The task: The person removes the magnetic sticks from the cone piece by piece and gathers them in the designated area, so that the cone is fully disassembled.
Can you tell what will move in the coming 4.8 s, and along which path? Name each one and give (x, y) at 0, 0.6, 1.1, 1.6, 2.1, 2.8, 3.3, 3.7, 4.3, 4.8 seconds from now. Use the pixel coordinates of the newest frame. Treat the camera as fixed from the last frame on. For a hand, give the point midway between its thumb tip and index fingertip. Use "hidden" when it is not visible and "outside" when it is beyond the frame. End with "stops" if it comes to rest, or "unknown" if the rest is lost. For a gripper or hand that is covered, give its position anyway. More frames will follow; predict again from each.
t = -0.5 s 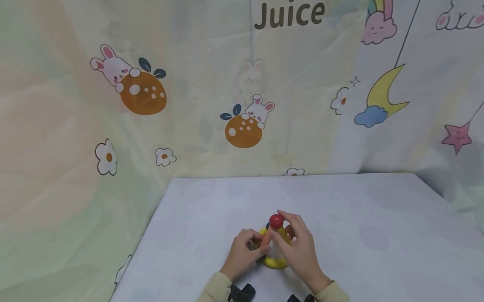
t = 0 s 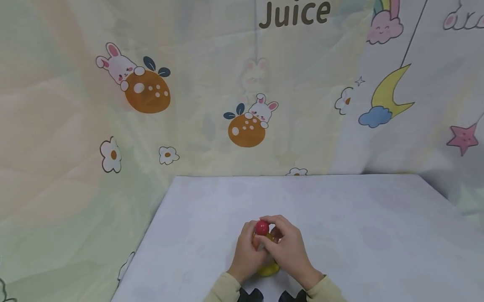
red magnetic ball: (262, 227) (281, 215) (298, 211) (295, 205) stops
red magnetic ball: (276, 234) (276, 249) (272, 250) (272, 249) (272, 250) (273, 256) (273, 257) (272, 257) (267, 258) (269, 253)
blue magnetic ball: hidden hidden hidden hidden hidden hidden (243, 255) (239, 252) (237, 248) (236, 245)
straight yellow magnetic stick: (277, 236) (267, 236) (259, 237) (259, 237) (258, 236) (260, 239) (268, 233) (286, 244) (290, 256) (291, 254)
straight yellow magnetic stick: hidden (252, 231) (241, 232) (239, 232) (239, 232) (239, 229) (242, 225) (242, 221) (242, 218) (242, 216)
straight pink magnetic stick: (256, 241) (256, 239) (246, 238) (246, 234) (246, 235) (244, 232) (228, 231) (220, 232) (220, 234) (220, 236)
curved yellow magnetic stick: (269, 270) (265, 264) (260, 265) (259, 263) (259, 264) (258, 267) (258, 265) (255, 262) (251, 258) (260, 258)
left hand: (273, 234) (268, 235) (258, 233) (256, 231) (256, 232) (254, 227) (239, 222) (225, 219) (235, 222) (277, 253)
right hand: (260, 230) (279, 216) (300, 211) (297, 206) (297, 207) (266, 228) (269, 229) (290, 241) (297, 261) (299, 258)

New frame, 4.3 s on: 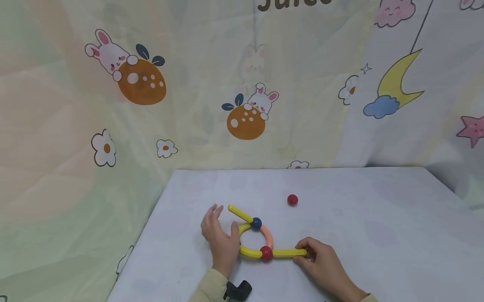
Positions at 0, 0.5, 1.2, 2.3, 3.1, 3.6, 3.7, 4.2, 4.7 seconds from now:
red magnetic ball: (266, 253) (268, 248) (265, 246) (258, 244) (257, 243) (257, 244) (255, 246) (258, 250) hidden
blue magnetic ball: (256, 223) (257, 221) (254, 218) (252, 215) (253, 215) (253, 216) (255, 217) (270, 225) (273, 231)
blue magnetic ball: (236, 244) (234, 241) (232, 238) (230, 232) (229, 231) (229, 231) (230, 230) (240, 224) (245, 223)
straight yellow magnetic stick: (290, 253) (291, 250) (287, 249) (328, 206) (328, 201) stops
straight yellow magnetic stick: (240, 213) (241, 211) (238, 209) (237, 205) (238, 203) (238, 204) (241, 204) (260, 206) (267, 211)
straight pink magnetic stick: (218, 229) (218, 231) (217, 230) (215, 222) (216, 220) (215, 220) (218, 218) (236, 208) (245, 207)
curved yellow magnetic stick: (250, 253) (259, 253) hidden hidden hidden hidden hidden (237, 234) (240, 233)
curved yellow magnetic stick: (243, 228) (242, 226) (239, 224) (237, 219) (238, 218) (238, 219) (240, 219) (254, 220) (259, 222)
curved pink magnetic stick: (268, 236) (268, 232) (266, 228) (262, 226) (262, 226) (262, 227) (264, 231) (271, 241) (272, 248)
left hand: (234, 217) (276, 249) (273, 248) (269, 246) (268, 245) (268, 246) (268, 247) (269, 248) (268, 251)
right hand: (297, 257) (299, 254) (298, 254) (342, 208) (341, 202) (346, 203) (347, 205) (297, 231) (271, 200)

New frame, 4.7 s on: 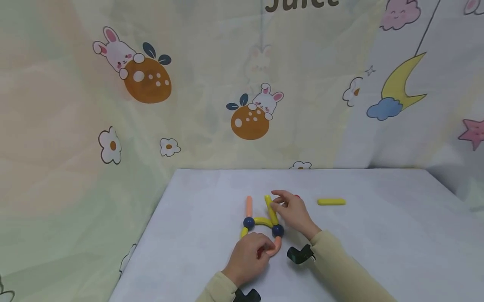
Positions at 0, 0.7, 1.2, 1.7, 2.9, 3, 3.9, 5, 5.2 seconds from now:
red magnetic ball: hidden hidden (227, 240) (229, 241) (226, 241) (226, 241) (223, 239) (246, 212) (242, 214)
blue magnetic ball: (278, 231) (262, 230) (259, 240) (261, 239) (258, 238) (258, 238) (256, 242) (233, 239) (228, 239)
blue magnetic ball: (249, 222) (240, 213) (243, 216) (243, 216) (241, 216) (241, 216) (242, 217) (265, 232) (262, 236)
straight yellow magnetic stick: (271, 211) (276, 216) (281, 243) (283, 242) (334, 215) stops
straight pink magnetic stick: (250, 206) (248, 200) (256, 205) (256, 205) (253, 203) (253, 203) (257, 207) (287, 238) (282, 244)
curved yellow magnetic stick: (244, 232) (230, 222) (229, 225) (231, 225) (228, 224) (228, 224) (228, 224) (259, 218) (254, 218)
curved yellow magnetic stick: (263, 221) (254, 217) (255, 221) (257, 222) (253, 221) (254, 221) (255, 225) (257, 243) hidden
curved pink magnetic stick: (276, 247) (255, 242) hidden hidden hidden hidden hidden (236, 220) (230, 223)
left hand: (272, 251) (251, 235) (266, 237) (267, 241) (264, 239) (265, 239) (264, 242) (253, 240) (266, 237)
right hand: (275, 200) (279, 212) (291, 247) (294, 245) (346, 217) (347, 217) (350, 215) (297, 243) (292, 247)

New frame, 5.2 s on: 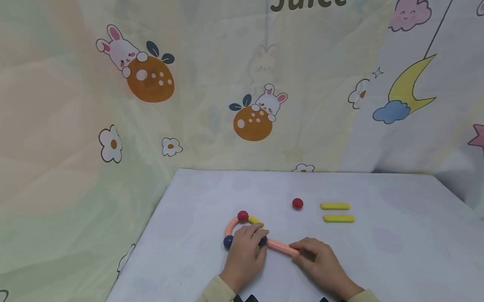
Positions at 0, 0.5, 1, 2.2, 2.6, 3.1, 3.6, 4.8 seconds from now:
red magnetic ball: (243, 216) (244, 220) (239, 218) (239, 218) (239, 218) (272, 225) (281, 227) hidden
blue magnetic ball: (263, 240) (265, 245) (260, 241) (259, 242) (257, 241) (283, 256) (292, 259) (290, 253)
straight pink magnetic stick: (283, 248) (286, 246) (329, 231) (342, 231) stops
curved yellow magnetic stick: (255, 221) (257, 226) (254, 224) (253, 223) (253, 225) (284, 238) (293, 238) (277, 244)
curved yellow magnetic stick: hidden hidden hidden hidden (251, 249) (270, 262) (267, 259) (211, 241)
curved pink magnetic stick: (231, 226) (232, 230) (227, 227) (226, 227) (227, 225) (259, 229) (266, 226) (240, 234)
left hand: (267, 241) (270, 245) (266, 242) (266, 241) (258, 246) (281, 265) (277, 265) (272, 246)
right hand: (293, 252) (300, 247) (340, 231) (357, 232) (349, 229) (290, 256) (287, 264) (285, 256)

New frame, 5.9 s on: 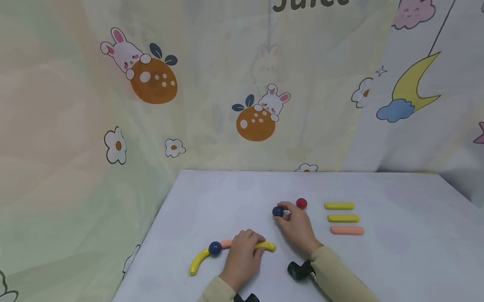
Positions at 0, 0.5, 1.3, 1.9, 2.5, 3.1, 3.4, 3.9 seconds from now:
red magnetic ball: hidden hidden hidden (264, 243) (259, 240) (260, 240) (262, 241) (274, 248)
blue magnetic ball: (215, 248) (215, 249) (217, 248) (229, 242) (225, 243) (225, 243) (228, 242) (242, 244)
blue magnetic ball: (278, 212) (280, 202) stops
curved yellow magnetic stick: (265, 246) (266, 246) (264, 246) (281, 242) (295, 242) (325, 240) stops
curved yellow magnetic stick: (198, 260) (199, 260) (200, 259) (215, 255) (213, 258) (214, 258) (215, 256) (224, 254)
curved pink magnetic stick: (227, 244) (227, 243) (229, 244) hidden hidden hidden hidden (251, 238)
right hand: (279, 214) (280, 201) (274, 237) (286, 246) (300, 243) (332, 241) (332, 243) (298, 253)

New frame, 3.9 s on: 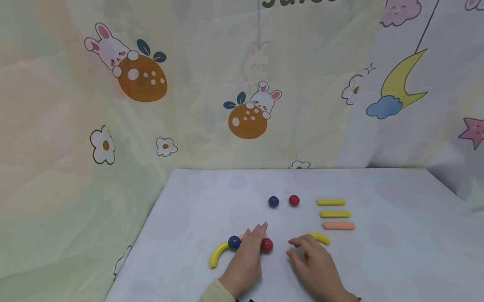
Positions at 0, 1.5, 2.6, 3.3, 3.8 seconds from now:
red magnetic ball: (266, 246) (282, 228) (274, 220) stops
blue magnetic ball: (234, 242) (247, 243) (247, 242) (254, 246) (253, 240)
curved yellow magnetic stick: (217, 253) hidden hidden hidden (245, 242)
curved pink magnetic stick: (244, 237) (260, 242) (260, 242) (270, 244) (279, 245)
right hand: (291, 250) (282, 230) (277, 220) (275, 249) (287, 251)

